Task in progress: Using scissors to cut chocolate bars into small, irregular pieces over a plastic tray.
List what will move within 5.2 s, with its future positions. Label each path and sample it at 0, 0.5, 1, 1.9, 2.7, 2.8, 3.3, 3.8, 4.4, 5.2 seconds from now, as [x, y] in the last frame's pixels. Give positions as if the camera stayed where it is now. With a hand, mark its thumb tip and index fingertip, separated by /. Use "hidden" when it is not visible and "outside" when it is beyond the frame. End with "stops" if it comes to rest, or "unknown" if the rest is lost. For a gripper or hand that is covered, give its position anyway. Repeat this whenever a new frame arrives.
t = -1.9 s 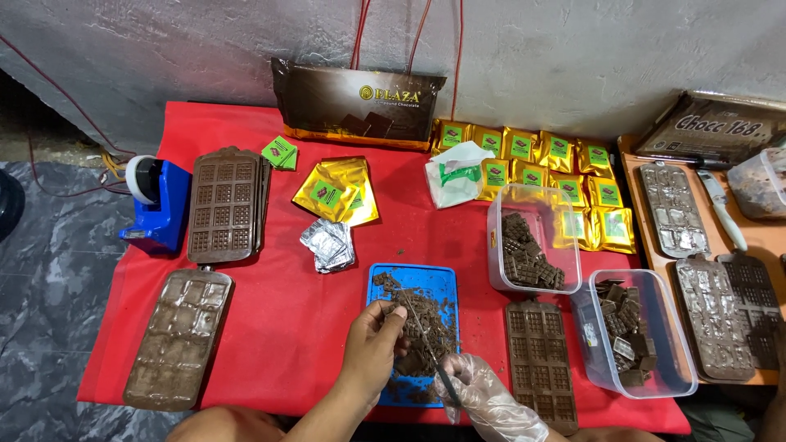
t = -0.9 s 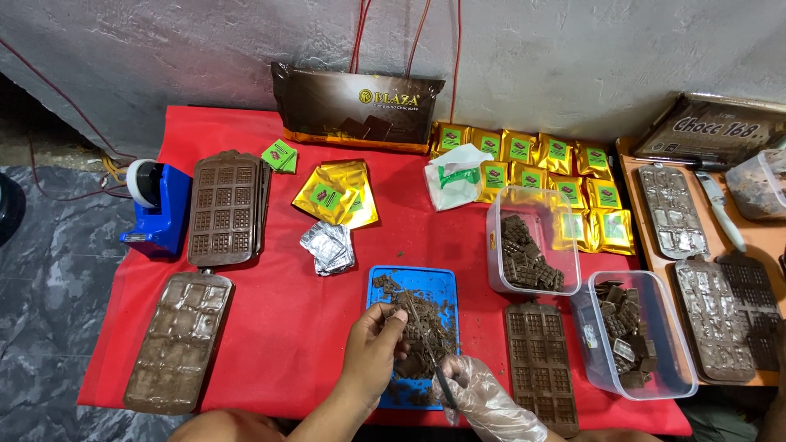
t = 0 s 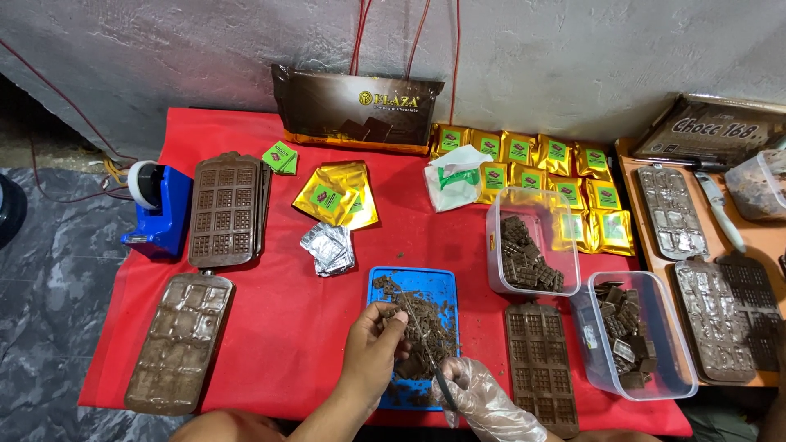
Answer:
left hand: [402, 314]/[402, 316] [403, 314]/[399, 313] [393, 309]/[402, 303] [403, 314]/[399, 303] [406, 316]/[401, 307] [406, 316]/[400, 306] [404, 315]/[399, 306] [407, 316]/[401, 306] [399, 314]/[398, 295] [399, 315]/[394, 297]
right hand: [440, 382]/[448, 390] [457, 381]/[453, 385] [458, 385]/[451, 386] [443, 369]/[443, 392] [461, 394]/[444, 365] [459, 393]/[445, 365] [442, 380]/[446, 388] [453, 388]/[452, 393] [456, 387]/[444, 393] [450, 389]/[447, 394]

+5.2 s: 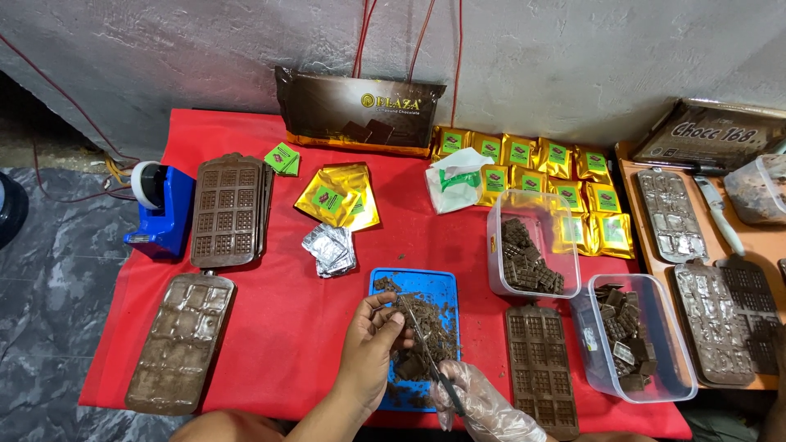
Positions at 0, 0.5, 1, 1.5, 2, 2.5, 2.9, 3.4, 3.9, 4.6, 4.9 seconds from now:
right hand: [450, 390]/[447, 396] [447, 387]/[448, 390] [458, 393]/[445, 391] [447, 381]/[453, 390] [450, 389]/[447, 391] [447, 371]/[455, 386] [446, 380]/[439, 375] [442, 381]/[440, 392] [456, 387]/[448, 393] [442, 384]/[447, 389] [442, 364]/[442, 395]

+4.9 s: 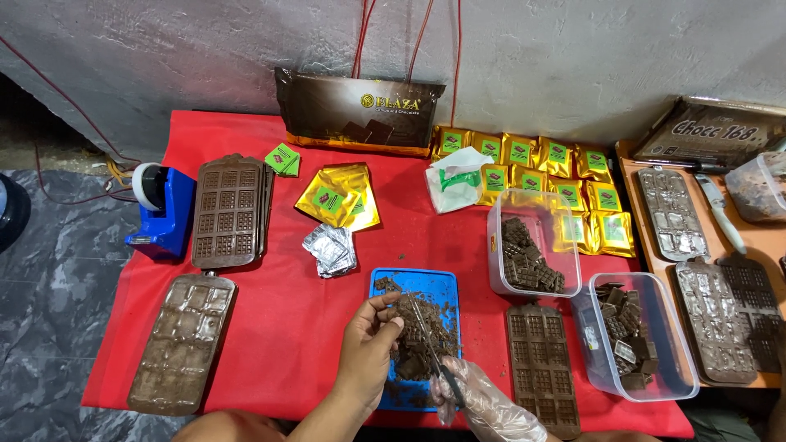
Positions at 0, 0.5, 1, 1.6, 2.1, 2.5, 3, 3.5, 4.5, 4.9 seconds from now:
black-handled scissors: [434, 355] [431, 358] [429, 358] [428, 358] [447, 325] [451, 326] [449, 329] stops
left hand: [399, 321]/[400, 296] [392, 317]/[390, 310] [393, 317]/[392, 309] [394, 316]/[392, 307] [411, 338]/[419, 309] [417, 357]/[434, 317] [403, 348]/[412, 298] [404, 348]/[407, 297] [407, 353]/[412, 308] [404, 354]/[411, 313]
right hand: [443, 364]/[443, 396] [454, 391]/[443, 392] [443, 386]/[446, 391] [440, 385]/[444, 389] [461, 353]/[486, 333] [466, 358]/[491, 332] [464, 358]/[485, 334] stops

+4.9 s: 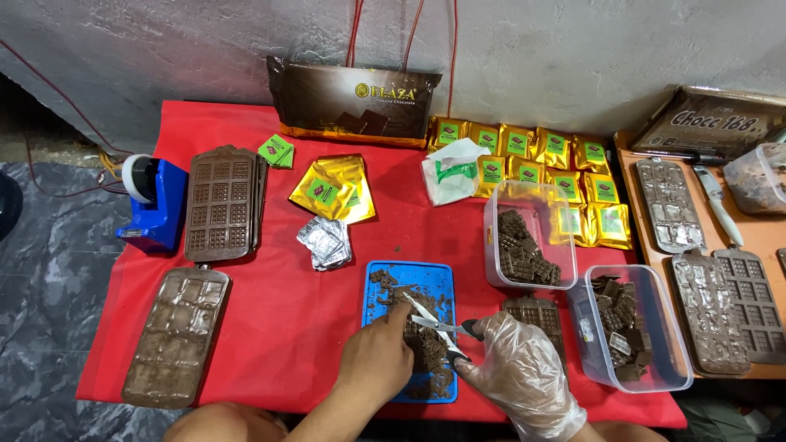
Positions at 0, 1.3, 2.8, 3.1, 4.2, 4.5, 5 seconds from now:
black-handled scissors: [441, 328] [439, 325] [460, 314] [461, 315] [453, 314] [454, 314] [459, 325]
molded chocolate piece: hidden hidden [393, 311] [390, 313] [433, 334] [436, 333] [544, 234]
left hand: [399, 348]/[406, 307] [402, 348]/[405, 303] [399, 310]/[404, 300] [399, 308]/[401, 297] [425, 333]/[425, 324] [426, 332]/[427, 323] [420, 331]/[417, 316]
right hand: [453, 352]/[476, 325] [454, 351]/[478, 325] [466, 341]/[489, 344] [466, 339]/[495, 352] [449, 331]/[444, 326] [449, 332]/[447, 325] [552, 239]/[549, 234]

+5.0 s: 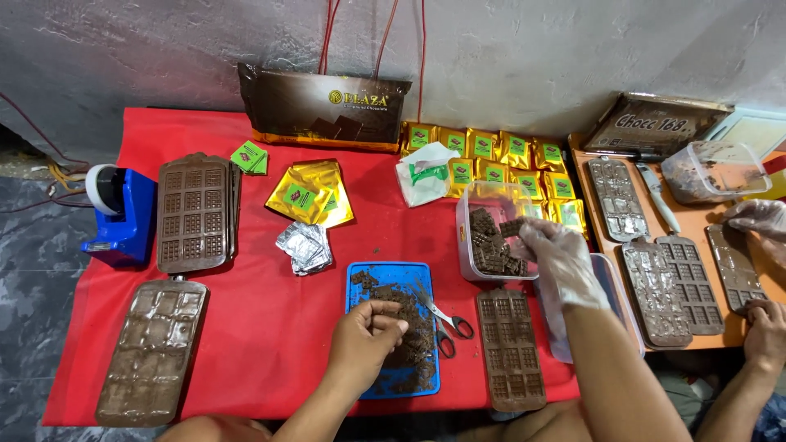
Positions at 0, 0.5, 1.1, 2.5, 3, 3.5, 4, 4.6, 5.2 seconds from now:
black-handled scissors: [440, 318] [440, 318] [438, 312] [441, 318] [423, 341] [438, 332] [413, 348] stops
molded chocolate piece: hidden hidden hidden [396, 319] [388, 309] [383, 321] [385, 301] stops
left hand: [403, 324]/[399, 310] [384, 308]/[380, 290] [364, 335]/[358, 325] [394, 313]/[408, 314] [392, 314]/[390, 308] [388, 320]/[390, 313] [377, 303]/[379, 310] [386, 313]/[388, 311] [387, 312]/[386, 310]
right hand: [519, 231]/[517, 226] [496, 223]/[496, 217] [451, 332]/[470, 336] [448, 345]/[476, 358] [435, 366]/[429, 384] [435, 354]/[456, 368] [423, 369]/[411, 389] [418, 368]/[406, 390] [415, 368]/[408, 391]

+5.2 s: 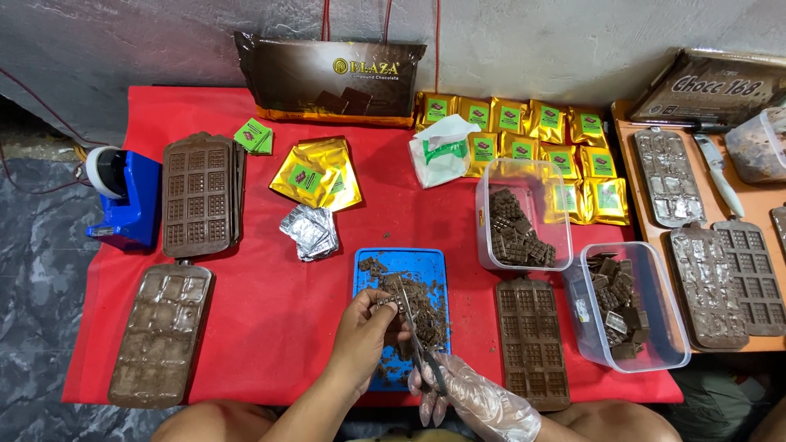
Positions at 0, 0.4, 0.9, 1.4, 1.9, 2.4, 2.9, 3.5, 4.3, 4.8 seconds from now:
left hand: [392, 304]/[392, 301] [391, 304]/[390, 302] [389, 304]/[390, 304] [391, 305]/[392, 303] [389, 304]/[390, 302] [386, 302]/[386, 297] [388, 303]/[389, 299] [389, 303]/[391, 300] [391, 295]/[391, 293] [386, 289]/[388, 304]
right hand: [421, 366]/[414, 387] [420, 361]/[418, 391] [423, 358]/[417, 386] [422, 359]/[423, 383] [431, 348]/[420, 386] [428, 354]/[420, 381] [426, 356]/[422, 374] [430, 359]/[422, 378] [437, 338]/[433, 375] [433, 353]/[421, 380]

